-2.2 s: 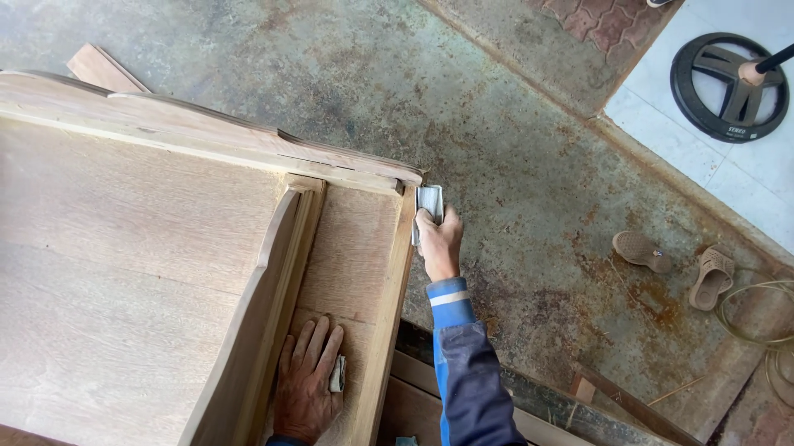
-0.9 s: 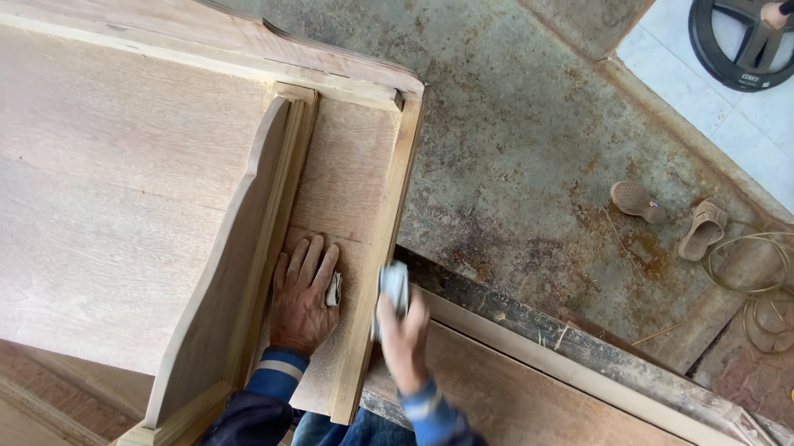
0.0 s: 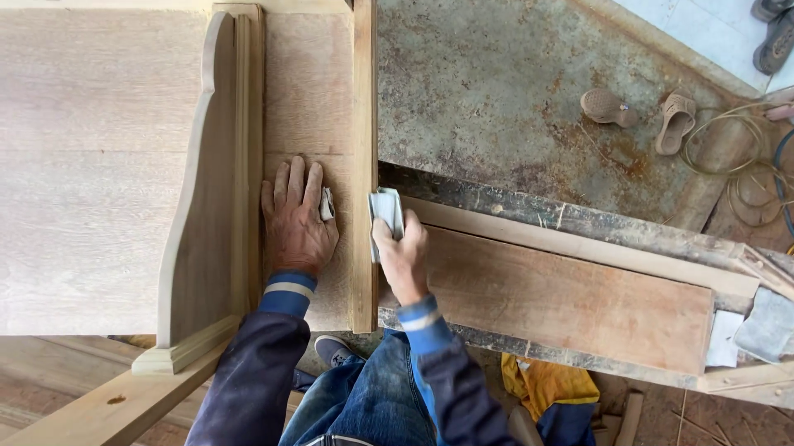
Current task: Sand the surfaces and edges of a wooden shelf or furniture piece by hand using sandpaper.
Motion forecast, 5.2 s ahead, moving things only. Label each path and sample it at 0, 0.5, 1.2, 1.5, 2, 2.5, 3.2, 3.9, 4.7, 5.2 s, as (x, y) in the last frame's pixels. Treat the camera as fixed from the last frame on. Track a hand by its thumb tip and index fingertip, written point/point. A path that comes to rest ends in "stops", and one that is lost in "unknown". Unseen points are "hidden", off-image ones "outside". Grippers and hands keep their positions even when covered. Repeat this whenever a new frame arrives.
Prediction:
grey sandpaper sanding block: (386, 219) (386, 247) (382, 217) (385, 155) (386, 110) (386, 123) (389, 224) (388, 259) (386, 347) (365, 208)
small folded sandpaper wad: (326, 204) (327, 207) (328, 211) (324, 220) (325, 223) (325, 222) (327, 208) (332, 201) (332, 203) (335, 261)
left hand: (327, 220)/(315, 164) (328, 221)/(316, 166) (322, 217)/(318, 166) (323, 210)/(311, 179) (324, 211)/(312, 182) (324, 211)/(311, 180) (326, 213)/(315, 164) (329, 197)/(320, 164) (329, 201)/(317, 164) (334, 249)/(315, 215)
right hand: (379, 228)/(380, 229) (380, 260)/(379, 261) (385, 200)/(384, 198) (382, 155)/(377, 155) (374, 90)/(375, 96) (378, 108)/(373, 106) (390, 230)/(382, 219) (389, 275)/(381, 249) (394, 321)/(388, 310) (367, 214)/(361, 195)

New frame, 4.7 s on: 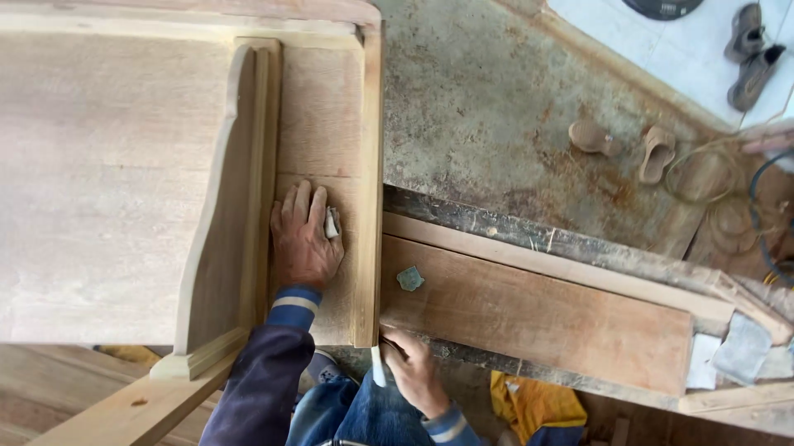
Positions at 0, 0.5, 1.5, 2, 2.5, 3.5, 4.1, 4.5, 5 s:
grey sandpaper sanding block: (378, 364) (363, 229) (378, 238) (362, 166) (366, 83) (386, 102) (433, 91) (380, 52) (376, 111)
small folded sandpaper wad: (331, 223) (332, 278) (335, 274) (332, 279) (336, 287) (334, 289) (329, 298) (333, 294) (334, 288)
left hand: (329, 221)/(320, 186) (332, 266)/(315, 233) (341, 271)/(322, 233) (333, 276)/(315, 240) (334, 278)/(320, 247) (334, 286)/(320, 251) (326, 295)/(313, 256) (342, 306)/(319, 253) (334, 289)/(317, 244)
right hand: (387, 338)/(381, 328) (365, 234)/(359, 216) (383, 242)/(388, 243) (374, 168)/(360, 158) (377, 91)/(368, 76) (385, 93)/(382, 83) (433, 91)/(431, 78) (375, 62)/(375, 49) (380, 99)/(376, 89)

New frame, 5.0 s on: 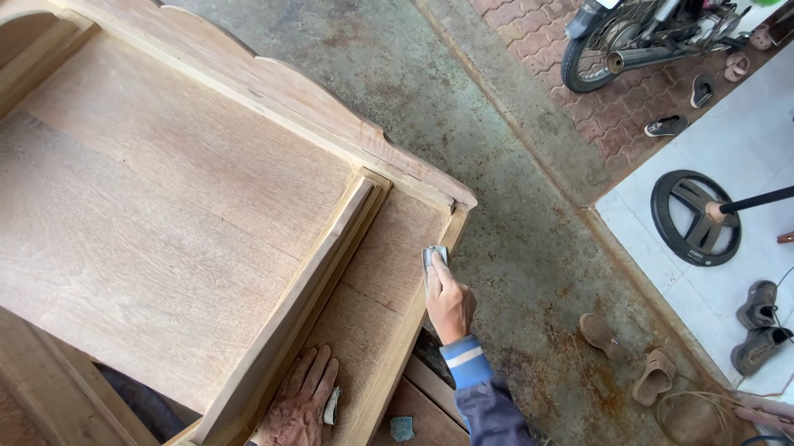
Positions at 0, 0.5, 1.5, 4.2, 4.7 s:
grey sandpaper sanding block: (434, 263) (450, 234) (450, 245) (442, 238) (394, 316)
right hand: (442, 257)/(442, 245) (449, 242)/(450, 231) (454, 239)/(456, 229) (434, 245)/(436, 231) (400, 319)/(398, 303)

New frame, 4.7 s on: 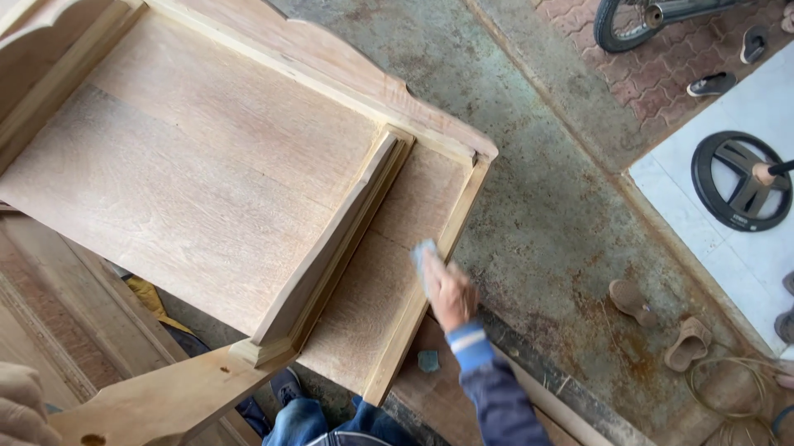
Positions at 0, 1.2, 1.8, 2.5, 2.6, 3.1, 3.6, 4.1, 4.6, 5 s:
grey sandpaper sanding block: (426, 263) (434, 233) (434, 220) (390, 236) (356, 297) (378, 268) (351, 293) (395, 313) (416, 283) (460, 194)
left hand: (28, 424)/(41, 397) (323, 277)/(326, 239) (323, 281)/(325, 241) (322, 281)/(325, 242) (320, 280)/(325, 240) (324, 278)/(327, 242) (322, 278)/(326, 247) (325, 274)/(329, 247) (329, 275)/(331, 242) (326, 278)/(328, 240)
right hand: (431, 265)/(429, 252) (429, 244)/(440, 221) (436, 229)/(438, 202) (386, 264)/(394, 224) (334, 315)/(347, 279) (375, 290)/(372, 255) (337, 308)/(358, 280) (394, 328)/(410, 300) (409, 303)/(421, 274) (451, 200)/(464, 182)

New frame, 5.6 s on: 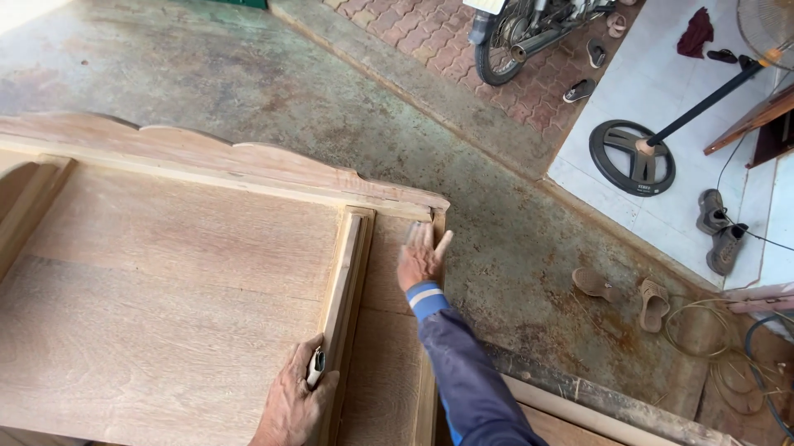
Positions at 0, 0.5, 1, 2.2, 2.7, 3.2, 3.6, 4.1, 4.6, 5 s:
grey sandpaper sanding block: (416, 240) (372, 306) (373, 252) (356, 321) (360, 300) (359, 323) (367, 262) (373, 234) (364, 271) (341, 398)
right hand: (404, 248)/(413, 224) (387, 328)/(367, 292) (377, 255)/(381, 237) (367, 339)/(357, 313) (369, 313)/(360, 286) (379, 357)/(356, 326) (377, 288)/(366, 279) (374, 252)/(373, 240) (374, 295)/(361, 271) (332, 436)/(332, 409)

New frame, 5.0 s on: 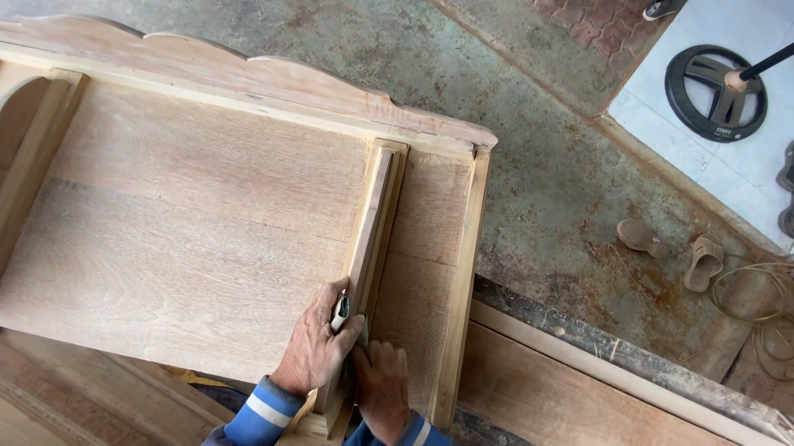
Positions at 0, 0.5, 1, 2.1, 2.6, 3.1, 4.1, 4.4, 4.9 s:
grey sandpaper sanding block: (361, 337) (356, 356) (363, 311) (373, 261) (364, 262) (376, 263) (387, 195) (394, 160) (390, 165)
small folded sandpaper wad: (340, 311) (339, 308) (336, 308) (333, 309) (334, 313) (333, 315) (329, 325) (329, 326) (332, 319)
right hand: (352, 372)/(352, 347) (356, 398)/(348, 367) (356, 344)/(356, 321) (377, 265)/(378, 234) (374, 256)/(366, 255) (373, 266)/(379, 281) (387, 194)/(386, 212) (394, 165)/(390, 177) (390, 167)/(394, 183)

